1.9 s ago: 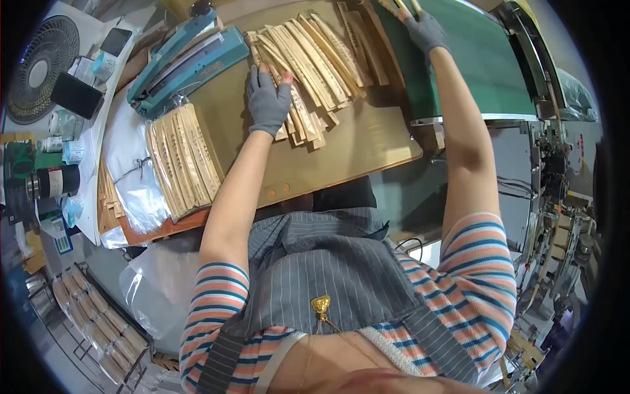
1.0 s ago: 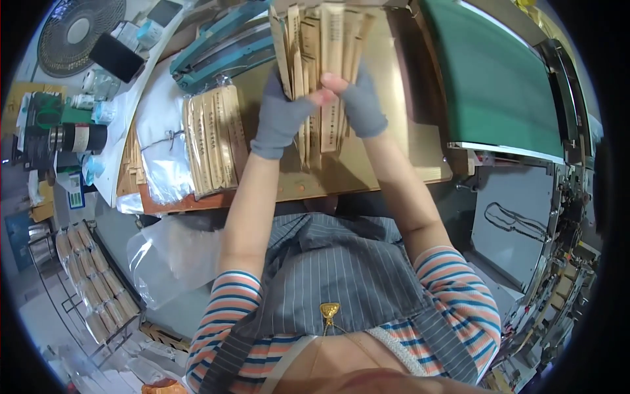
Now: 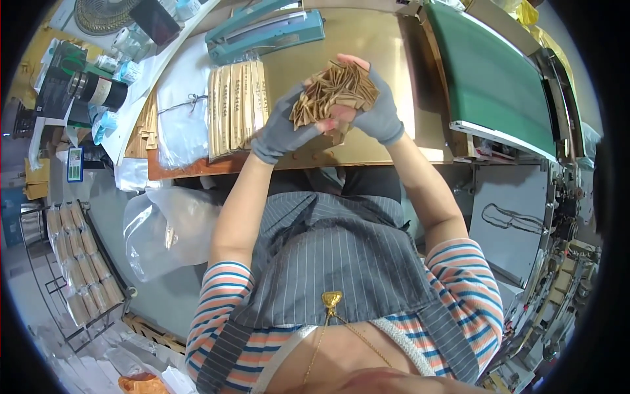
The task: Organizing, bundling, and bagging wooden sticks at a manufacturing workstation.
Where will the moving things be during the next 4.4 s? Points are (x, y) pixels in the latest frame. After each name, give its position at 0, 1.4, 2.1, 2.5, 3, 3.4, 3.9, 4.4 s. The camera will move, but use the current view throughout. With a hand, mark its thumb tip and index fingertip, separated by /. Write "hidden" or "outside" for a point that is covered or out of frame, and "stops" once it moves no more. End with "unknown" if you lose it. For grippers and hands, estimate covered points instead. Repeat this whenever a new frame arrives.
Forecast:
bundle of paper-wrapped sticks: (335, 96) (320, 113) (326, 114) (326, 114) (326, 114) (326, 114) (316, 108) (306, 92)
single paper-wrapped stick: hidden hidden (301, 64) (282, 60) (272, 63) (278, 60) hidden hidden
teal heat sealer: (264, 34) (264, 34) (264, 34) (259, 31) (256, 32) (263, 26) (275, 29) (275, 29)
left hand: (334, 125)/(324, 82) (300, 81)/(302, 79) (299, 76)/(305, 85) (287, 79)/(296, 86) (282, 72)/(292, 75) (284, 69)/(292, 73) (284, 94)/(268, 92) (302, 76)/(295, 74)
right hand: (331, 121)/(340, 57) (303, 32)/(306, 37) (315, 27)/(313, 29) outside outside outside (344, 78)/(373, 67) (304, 73)/(301, 65)

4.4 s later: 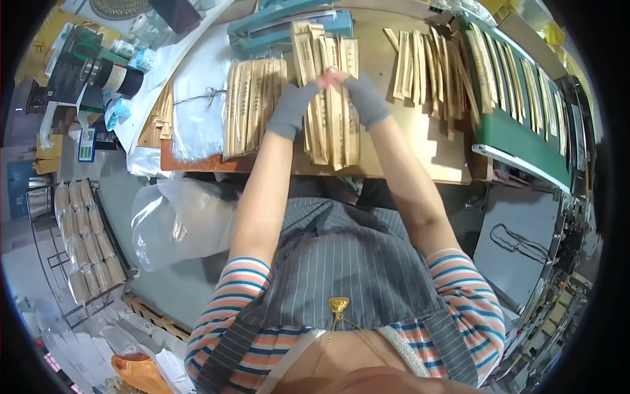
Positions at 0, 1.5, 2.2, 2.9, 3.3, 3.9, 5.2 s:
bundle of paper-wrapped sticks: (328, 97) (336, 200) (351, 187) (360, 79) (317, 94) (310, 75) (174, 214)
sealed pack of wrapped sticks: (252, 103) (252, 103) (252, 103) (252, 103) (252, 103) (252, 103) (191, 211)
small clear plastic bag: hidden (284, 116) (351, 158) (359, 69) (320, 84) (311, 72) (179, 205)
left hand: (326, 80)/(318, 75) (263, 118)/(270, 113) (341, 204)/(330, 207) (309, 28)/(319, 23) (324, 73)/(319, 61) (297, 48)/(294, 51) (141, 222)/(138, 212)
right hand: (328, 76)/(325, 67) (320, 128)/(312, 124) (364, 189)/(373, 193) (428, 16)/(435, 24) (330, 19)/(346, 20) (328, 0)/(334, 1) (183, 187)/(180, 172)

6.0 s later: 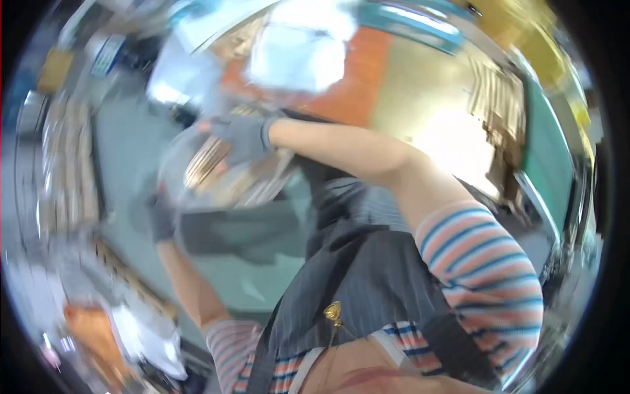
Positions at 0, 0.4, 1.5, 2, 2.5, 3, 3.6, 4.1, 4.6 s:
bundle of paper-wrapped sticks: (219, 163) (238, 151) (238, 151) (238, 151) (238, 151) (238, 151) (238, 151) hidden hidden
large clear plastic sack: (224, 167) (248, 162) (234, 152) stops
bundle of paper-wrapped sticks: (497, 108) (482, 96) (502, 85) (436, 167) (427, 171) (446, 184) (451, 162) (476, 80) (507, 88)
small clear plastic bag: hidden hidden hidden hidden (340, 87) (403, 104) (442, 142) (465, 69) (492, 75)
left hand: (161, 188)/(169, 190) (198, 114)/(193, 106) (490, 106)/(488, 56) (424, 137)/(423, 124) (362, 78)/(351, 87) (468, 97)/(459, 99) (458, 158)/(448, 155) (457, 35)/(447, 38) (506, 52)/(499, 49)
right hand: (223, 170)/(201, 127) (486, 71)/(506, 72) (504, 105)/(513, 69) (444, 112)/(421, 97) (427, 109)/(405, 96) (458, 116)/(438, 92) (458, 148)/(462, 145) (503, 71)/(499, 70) (514, 80)/(520, 73)

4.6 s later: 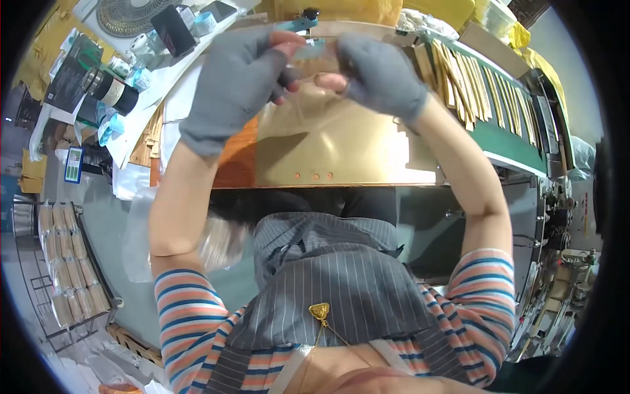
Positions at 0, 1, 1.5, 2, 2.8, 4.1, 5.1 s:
teal heat sealer: (303, 39) (266, 56) stops
bundle of paper-wrapped sticks: (313, 89) (286, 103) (277, 98) (275, 117) (265, 112) stops
small clear plastic bag: (313, 79) (286, 100) (277, 94) (275, 114) (265, 111) stops
bundle of paper-wrapped sticks: (463, 84) (463, 84) (463, 84) (463, 84) (463, 84) (378, 79) (358, 77)
small clear plastic bag: hidden hidden hidden hidden (299, 142) (291, 90) (294, 67)
left hand: (289, 54)/(297, 51) (274, 72)/(271, 70) (271, 73)/(266, 66) (231, 136)/(227, 139) (265, 135)/(284, 139) (344, 99)/(324, 82) (354, 121)/(338, 65)
right hand: (334, 67)/(349, 50) (307, 25)/(313, 27) (300, 64)/(316, 45) (308, 136)/(318, 118) (326, 127)/(337, 130) (408, 83)/(427, 67) (351, 109)/(360, 52)

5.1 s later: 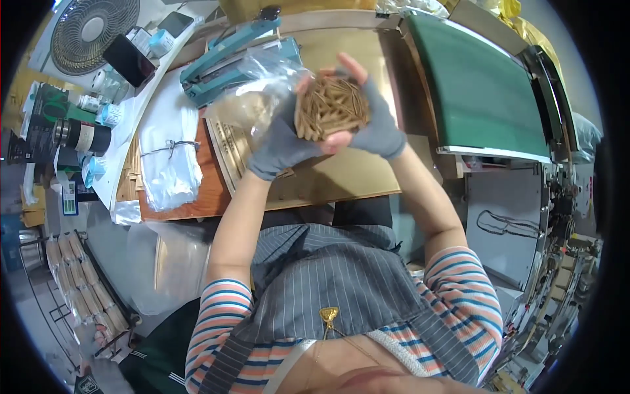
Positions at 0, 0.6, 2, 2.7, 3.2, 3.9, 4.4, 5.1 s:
bundle of paper-wrapped sticks: (236, 143) (236, 143) (236, 143) (236, 143) (236, 143) (239, 149) (186, 268) (164, 271)
small clear plastic bag: (236, 143) (236, 143) (236, 143) (236, 143) (236, 143) (239, 149) (186, 267) (165, 270)
bundle of paper-wrapped sticks: (332, 108) (351, 243) (376, 138) (274, 139) (252, 109) (237, 136) (179, 250) (157, 264)
small clear plastic bag: (261, 89) (284, 135) (372, 113) (280, 123) (258, 110) (239, 133) (186, 222) (162, 256)
left hand: (337, 144)/(313, 77) (297, 142)/(301, 121) (337, 81)/(335, 74) (275, 116)/(273, 107) (245, 90)/(247, 92) (227, 127)/(218, 128) (161, 268)/(164, 259) (159, 302)/(171, 302)
right hand: (331, 139)/(337, 60) (323, 165)/(303, 145) (438, 90)/(434, 81) (279, 17)/(292, 17) (277, 23)/(284, 23) (248, 142)/(272, 104) (195, 223)/(183, 209) (178, 266)/(150, 252)

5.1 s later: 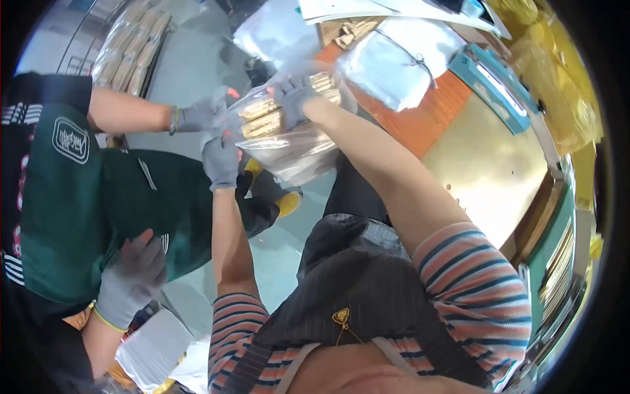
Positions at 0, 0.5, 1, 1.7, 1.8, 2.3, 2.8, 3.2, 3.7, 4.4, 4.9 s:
large clear plastic sack: (285, 128) (277, 38) stops
small clear plastic bag: hidden hidden (417, 92) (433, 147) (409, 98) (340, 82) (349, 40) (351, 24) (356, 5) (484, 131) (484, 131)
dark tie cord: (417, 59) (417, 59) (417, 59) (417, 59) (417, 59) (420, 55) (434, 51) (441, 55) (435, 43) (449, 57) (441, 46)
left hand: (230, 133)/(235, 146) (388, 96)/(385, 91) (430, 91)/(423, 99) (418, 104)/(430, 107) (403, 81)/(407, 76) (405, 96)/(402, 81) (410, 49)/(409, 47) (415, 32)/(410, 30) (421, 33)/(420, 24) (433, 76)/(440, 72) (418, 29)/(417, 33)
right hand: (285, 126)/(273, 88) (470, 198)/(477, 189) (481, 223)/(486, 216) (458, 161)/(457, 167) (456, 126)/(454, 132) (437, 71)/(437, 71) (462, 46)/(456, 51) (461, 41)/(452, 38) (439, 25)/(433, 27) (458, 31)/(453, 32) (448, 20)/(441, 23)

